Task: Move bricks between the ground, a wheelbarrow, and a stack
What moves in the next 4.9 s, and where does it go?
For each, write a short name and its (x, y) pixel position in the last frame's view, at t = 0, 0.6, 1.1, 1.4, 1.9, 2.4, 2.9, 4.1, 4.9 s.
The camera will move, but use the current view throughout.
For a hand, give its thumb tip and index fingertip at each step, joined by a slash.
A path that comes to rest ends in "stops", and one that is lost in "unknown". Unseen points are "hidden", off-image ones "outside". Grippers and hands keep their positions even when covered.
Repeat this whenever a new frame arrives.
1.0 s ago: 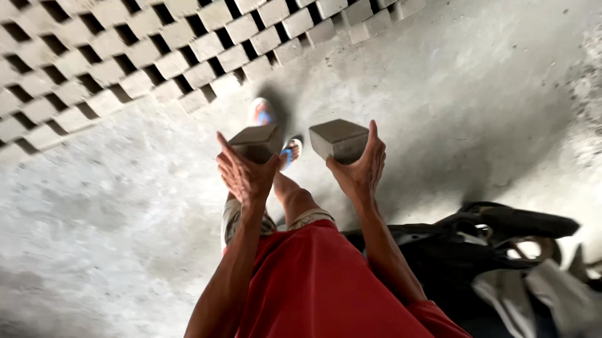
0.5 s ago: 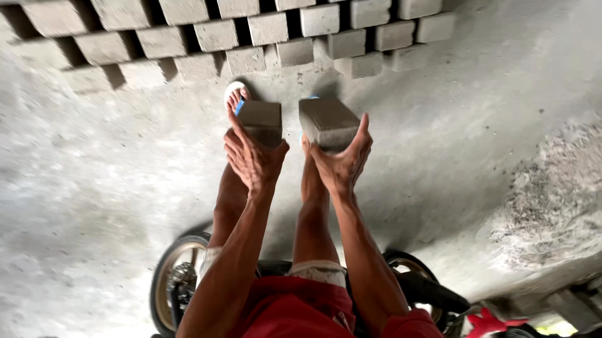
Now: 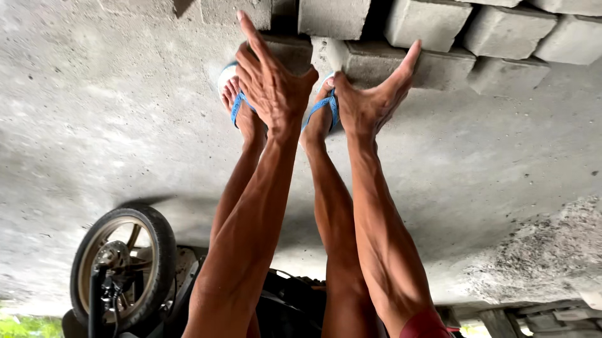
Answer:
gray clay brick: (373, 64) (370, 65) (363, 75) stops
left hand: (306, 76)/(237, 20) (327, 62)/(249, 21) (278, 156)/(188, 111) (2, 330)/outside outside unknown
right hand: (340, 79)/(420, 45) (336, 68)/(413, 41) (305, 157)/(362, 119) outside/(21, 323) outside unknown

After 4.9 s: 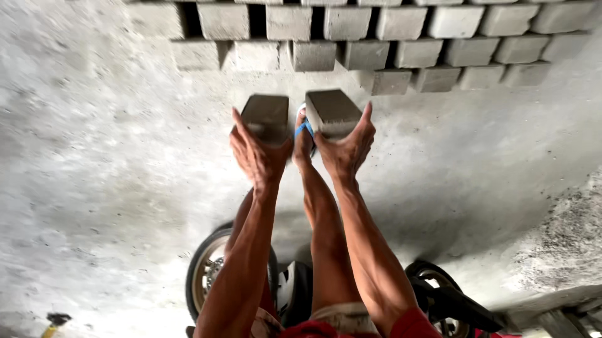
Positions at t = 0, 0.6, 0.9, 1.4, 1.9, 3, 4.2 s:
gray clay brick: (265, 117) (283, 84) (285, 88) (277, 91) stops
gray clay brick: (333, 114) (338, 83) (338, 86) (336, 91) stops
gray clay brick: outside outside outside outside outside outside (169, 103)
gray clay brick: outside outside outside outside outside (45, 58) (235, 91)
left hand: (287, 143)/(231, 114) (298, 91)/(254, 66) (305, 93)/(255, 69) (215, 155)/(156, 144) outside outside (207, 113)/(139, 96)
right hand: (319, 138)/(369, 105) (313, 82)/(364, 63) (312, 79)/(365, 64) (283, 150)/(314, 116) outside outside/(53, 39) (197, 88)/(255, 74)

